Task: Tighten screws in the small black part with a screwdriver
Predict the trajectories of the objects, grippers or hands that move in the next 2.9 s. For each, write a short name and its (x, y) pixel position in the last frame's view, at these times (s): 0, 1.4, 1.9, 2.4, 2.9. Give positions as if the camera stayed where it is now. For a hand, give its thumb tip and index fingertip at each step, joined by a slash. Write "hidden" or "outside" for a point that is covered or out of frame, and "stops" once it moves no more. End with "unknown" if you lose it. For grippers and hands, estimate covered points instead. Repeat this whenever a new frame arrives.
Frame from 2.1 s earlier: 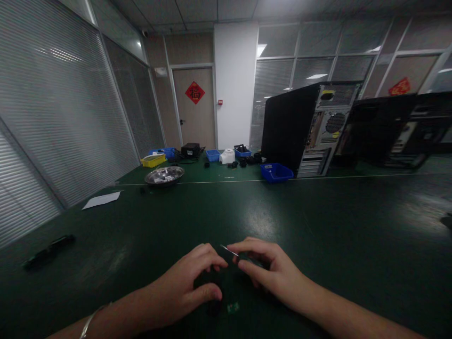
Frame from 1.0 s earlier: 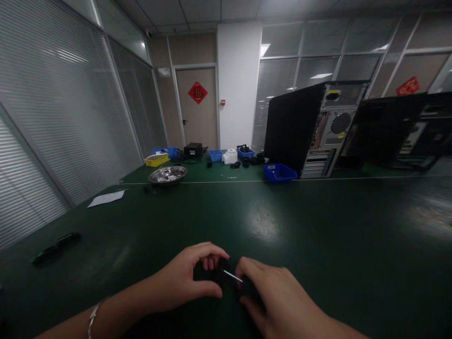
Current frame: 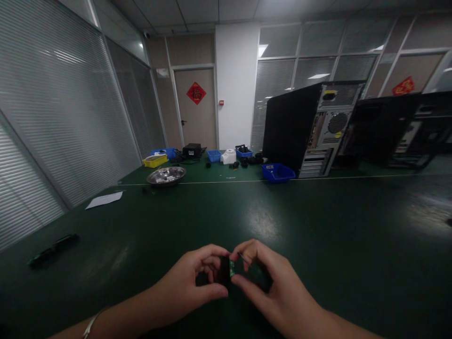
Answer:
small screwdriver with dark green handle: (253, 270) (251, 286) (253, 275) (256, 277) (258, 246)
small black plastic part: (225, 271) (227, 273) (158, 200) hidden hidden
small green circuit board: (232, 268) (227, 273) (158, 200) hidden hidden
small black plastic part: hidden hidden hidden (144, 204) (225, 278)
left hand: (229, 297)/(233, 261) (232, 289)/(239, 264) (156, 202)/(163, 198) (144, 206)/(148, 201) (222, 289)/(237, 281)
right hand: (241, 279)/(245, 273) (239, 295)/(238, 294) (243, 281)/(239, 281) (244, 282)/(240, 283) (248, 253)/(244, 248)

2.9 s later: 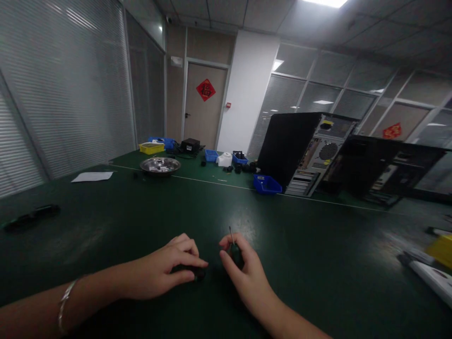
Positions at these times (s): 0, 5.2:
small screwdriver with dark green handle: (234, 249) (219, 313)
small black plastic part: (200, 273) (182, 305)
right hand: (224, 254)/(222, 249) (226, 324)/(225, 288)

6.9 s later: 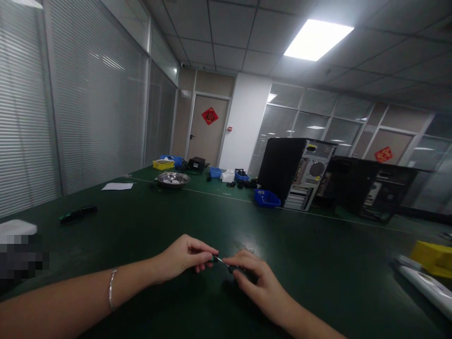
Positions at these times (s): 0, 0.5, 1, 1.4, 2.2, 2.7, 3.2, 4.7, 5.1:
small screwdriver with dark green handle: (235, 269) (234, 273) (234, 272) (235, 262) (233, 267) (231, 266) (232, 264) (237, 259) (235, 259)
small black plastic part: (213, 259) (210, 260) (211, 259) (215, 252) (213, 259) (212, 255) (214, 252) (206, 262) (209, 251)
left hand: (213, 255)/(219, 253) (212, 268)/(220, 257) (211, 256)/(219, 254) (213, 250)/(220, 249) (209, 259)/(219, 255) (210, 256)/(218, 250) (212, 251)/(219, 245) (207, 278)/(217, 262) (207, 259)/(214, 248)
right hand: (236, 271)/(224, 259) (237, 276)/(224, 261) (231, 275)/(221, 259) (229, 265)/(219, 252) (229, 276)/(218, 259) (228, 275)/(218, 261) (231, 273)/(221, 257) (231, 265)/(222, 252) (230, 265)/(222, 252)

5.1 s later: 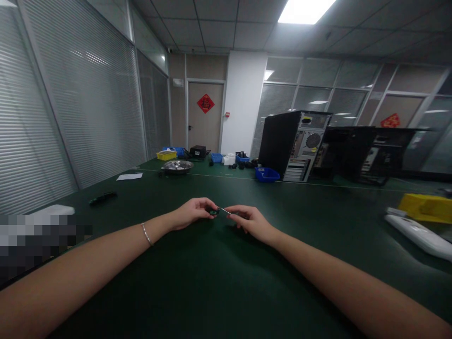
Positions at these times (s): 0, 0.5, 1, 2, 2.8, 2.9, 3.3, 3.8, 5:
small screwdriver with dark green handle: (235, 215) (233, 216) (234, 217) (236, 214) (238, 210) (237, 214) (231, 224) (236, 215) (236, 217)
small black plastic part: (213, 211) (215, 211) (217, 211) (215, 218) (211, 220) (213, 228) (214, 217) (219, 218) (218, 217)
small green circuit board: (214, 212) hidden hidden (216, 218) (223, 229) (223, 229) (222, 230) (222, 216) (226, 212)
left hand: (213, 216)/(218, 209) (213, 211)/(217, 208) (214, 210)/(218, 207) (217, 211)/(219, 218) (217, 233)/(218, 222) (214, 239)/(217, 223) (213, 225)/(219, 212) (218, 229)/(224, 214) (217, 228)/(224, 212)
right hand: (231, 217)/(225, 212) (231, 221)/(223, 214) (231, 221)/(224, 214) (233, 217)/(226, 212) (231, 218)/(231, 216) (230, 222)/(230, 218) (224, 236)/(225, 227) (228, 223)/(227, 217) (230, 220)/(225, 212)

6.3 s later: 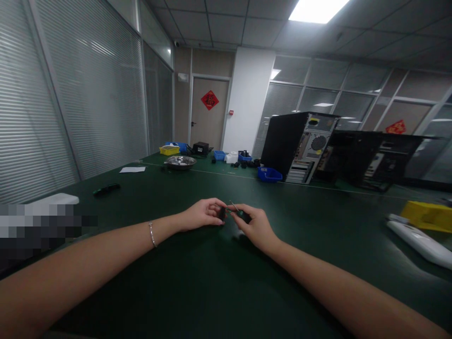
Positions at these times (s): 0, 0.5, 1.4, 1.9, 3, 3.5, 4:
small black plastic part: (222, 214) (222, 215) (223, 216) (224, 216) (179, 175) hidden hidden
small black plastic part: hidden hidden hidden hidden hidden (159, 175) (213, 194)
left hand: (223, 225)/(228, 208) (223, 227)/(228, 210) (223, 229)/(229, 211) (224, 229)/(228, 211) (180, 174)/(182, 170) (159, 173)/(161, 169) (213, 191)/(218, 191)
right hand: (234, 216)/(227, 208) (232, 218)/(228, 214) (232, 217)/(227, 210) (229, 219)/(227, 213) (231, 220)/(227, 206) (231, 221)/(225, 208) (238, 209)/(235, 200)

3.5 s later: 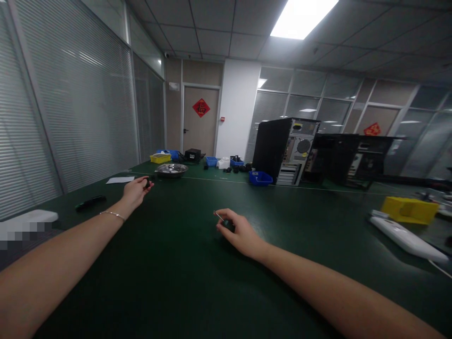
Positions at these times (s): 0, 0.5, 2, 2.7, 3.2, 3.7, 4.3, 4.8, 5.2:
small screwdriver with dark green handle: (226, 222) (234, 213) (235, 222) (233, 213) stops
small black plastic part: (148, 184) (203, 200) (206, 216) (215, 207) (215, 210) (215, 207) (213, 206) (215, 206) (216, 209)
left hand: (148, 181)/(150, 177) (203, 197)/(208, 197) (210, 220)/(215, 213) (218, 210)/(220, 205) (218, 213)/(221, 207) (216, 212)/(220, 205) (217, 210)/(219, 204) (214, 203)/(219, 204) (217, 207)/(220, 206)
right hand: (221, 227)/(215, 214) (228, 214)/(225, 205) (228, 222)/(223, 210) (228, 216)/(222, 207) (226, 219)/(219, 211) stops

